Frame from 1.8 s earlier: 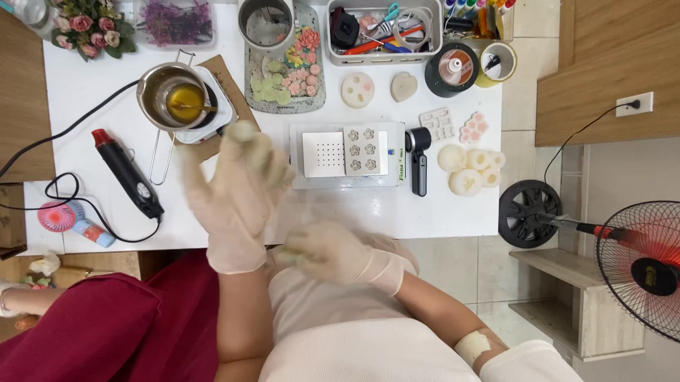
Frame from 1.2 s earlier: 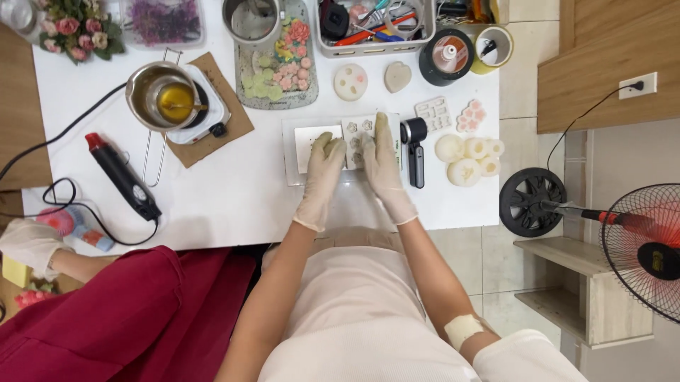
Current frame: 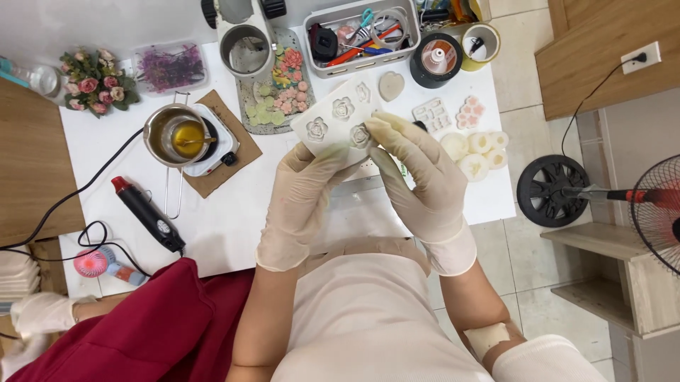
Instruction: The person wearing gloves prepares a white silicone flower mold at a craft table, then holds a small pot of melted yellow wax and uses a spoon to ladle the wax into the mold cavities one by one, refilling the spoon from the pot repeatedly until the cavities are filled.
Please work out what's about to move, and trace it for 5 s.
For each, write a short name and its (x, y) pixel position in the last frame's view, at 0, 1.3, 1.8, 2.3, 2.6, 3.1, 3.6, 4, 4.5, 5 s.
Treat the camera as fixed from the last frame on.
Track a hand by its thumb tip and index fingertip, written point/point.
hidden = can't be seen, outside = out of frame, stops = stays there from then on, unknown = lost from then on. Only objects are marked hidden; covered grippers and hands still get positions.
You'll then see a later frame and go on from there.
white silicone flower mold: (340, 120) (203, 143) (97, 132) (45, 151) outside outside (103, 161) (241, 148) (302, 165) (251, 184)
left hand: (336, 152)/(341, 132) (258, 172)/(242, 145) (169, 158)/(157, 146) (95, 167)/(95, 159) (45, 200)/(48, 192) (50, 217)/(53, 209) (136, 171)/(148, 156) (214, 156)/(245, 144) (292, 145)/(304, 139) (257, 154)/(267, 161)
right hand: (370, 151)/(376, 127) (265, 167)/(258, 150) (175, 153)/(166, 138) (126, 126)/(122, 118) (106, 130)/(116, 124) (124, 136)/(134, 129) (133, 92)/(131, 103) (302, 114)/(284, 111) (328, 135)/(323, 107) (289, 175)/(279, 158)

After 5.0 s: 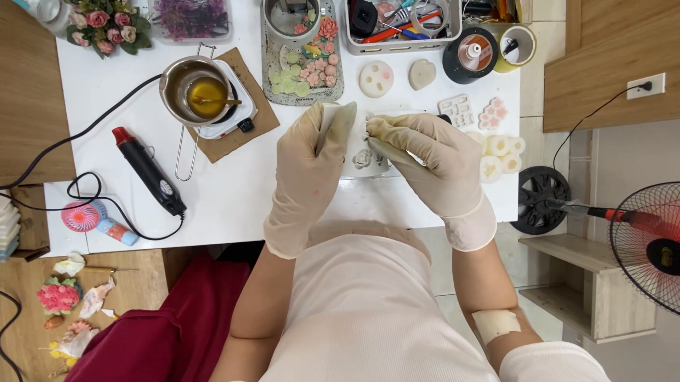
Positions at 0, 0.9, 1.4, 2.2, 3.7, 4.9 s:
white silicone flower mold: (361, 143) (230, 124) (117, 176) (287, 133) (434, 170) (403, 112)
left hand: (350, 115)/(351, 124) (204, 105)/(210, 127) (80, 169)/(107, 177) (227, 97)/(261, 109) (418, 130)/(415, 122) (380, 130)/(386, 118)
right hand: (378, 142)/(379, 122) (250, 116)/(241, 101) (171, 84)/(178, 77) (342, 77)/(297, 102) (448, 115)/(435, 95) (416, 150)/(426, 124)

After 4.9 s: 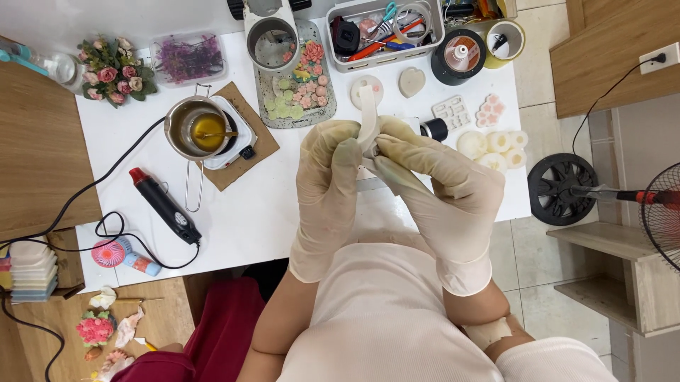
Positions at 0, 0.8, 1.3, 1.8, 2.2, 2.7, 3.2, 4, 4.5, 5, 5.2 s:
white silicone flower mold: (368, 129) (364, 128) (349, 130) (275, 136) (134, 198) (136, 185) (240, 119) (339, 117) (343, 120) (274, 139) (251, 176)
left hand: (348, 149)/(357, 135) (352, 151)/(358, 136) (343, 151)/(341, 138) (254, 145)/(259, 138) (97, 212)/(119, 208) (98, 199)/(125, 197) (213, 143)/(236, 131) (314, 152)/(320, 139) (327, 146)/(323, 134) (268, 156)/(263, 144) (234, 178)/(234, 173)
right hand: (384, 164)/(389, 138) (378, 166)/(383, 137) (364, 156)/(368, 145) (294, 134)/(290, 129) (183, 117)/(190, 117) (147, 122)/(150, 116) (244, 151)/(234, 133) (346, 168)/(351, 146) (339, 169)/(345, 150) (283, 159)/(283, 149) (259, 165)/(258, 159)

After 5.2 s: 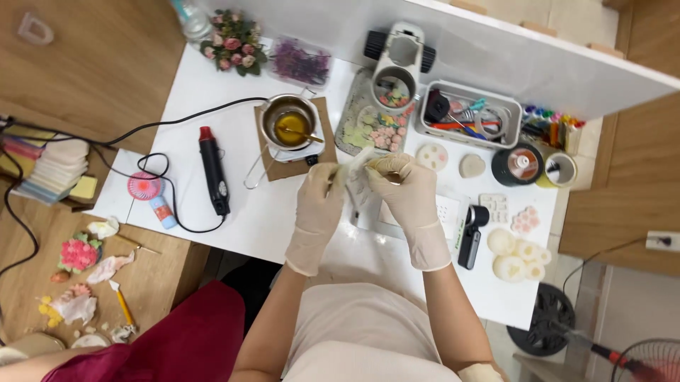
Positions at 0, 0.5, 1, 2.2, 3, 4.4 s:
white silicone flower mold: (358, 178) (270, 185) (247, 167) (523, 224) (574, 236) (489, 203)
left hand: (343, 173)/(342, 169) (248, 179)/(251, 184) (223, 160)/(234, 167) (518, 198)/(523, 174) (574, 231)/(563, 212) (494, 199)/(484, 184)
right hand: (371, 173)/(374, 168) (300, 103)/(305, 99) (284, 107)/(285, 104) (595, 234)/(580, 215) (594, 252)/(631, 244) (520, 218)/(540, 209)

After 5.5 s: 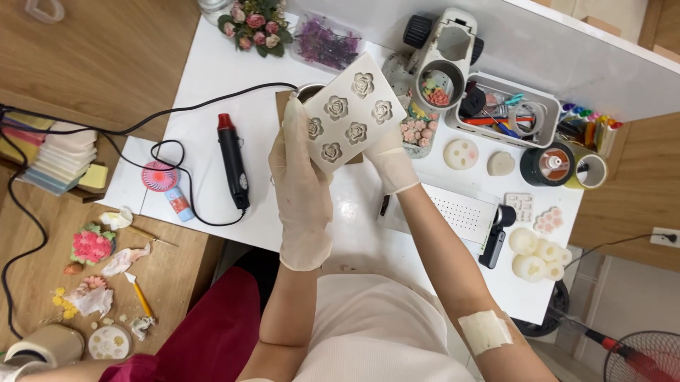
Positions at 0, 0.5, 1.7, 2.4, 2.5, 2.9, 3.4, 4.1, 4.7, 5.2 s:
white silicone flower mold: (346, 117) (483, 195) (556, 242) (548, 236) (542, 233) (551, 234) (565, 233) (548, 223) (551, 224) (544, 228)
left hand: (288, 115)/(321, 107) (451, 156)/(450, 129) (562, 228)/(556, 227) (557, 213)/(545, 214) (543, 205)/(537, 208) (529, 180)/(530, 190) (558, 219)/(553, 210) (534, 199)/(532, 188) (524, 190)/(524, 186) (521, 191)/(529, 187)
right hand: (352, 121)/(356, 100) (507, 166)/(498, 142) (552, 246)/(579, 241) (560, 236)/(572, 221) (565, 236)/(570, 222) (585, 252)/(597, 237) (575, 239)/(593, 229) (562, 227)/(584, 224) (556, 226)/(593, 223) (591, 222)/(625, 208)

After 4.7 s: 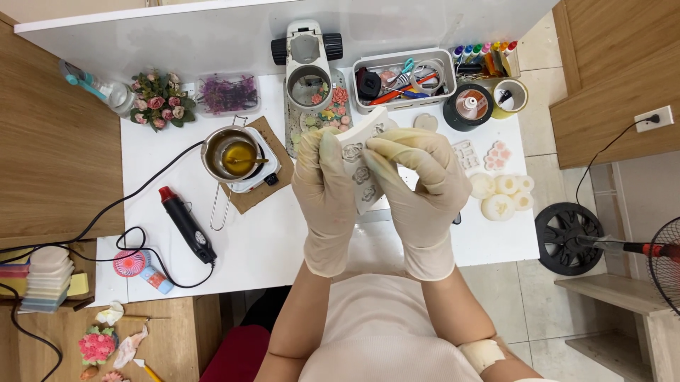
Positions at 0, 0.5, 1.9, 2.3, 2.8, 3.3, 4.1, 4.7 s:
white silicone flower mold: (363, 159) (371, 165) (371, 190) (362, 192) (360, 195) (357, 194) (352, 185) (365, 119)
left hand: (328, 141)/(339, 138) (328, 143)/(343, 137) (348, 147)/(357, 141) (339, 145)/(353, 142) (335, 150)/(350, 151) (337, 151)/(348, 159) (327, 148)/(338, 149) (348, 153)/(336, 121)
right hand: (363, 159)/(374, 143) (395, 142)/(409, 118) (430, 103)/(417, 113) (375, 167)/(375, 153) (400, 127)/(386, 133) (390, 129)/(382, 135) (441, 107)/(426, 120) (421, 123)/(394, 131)

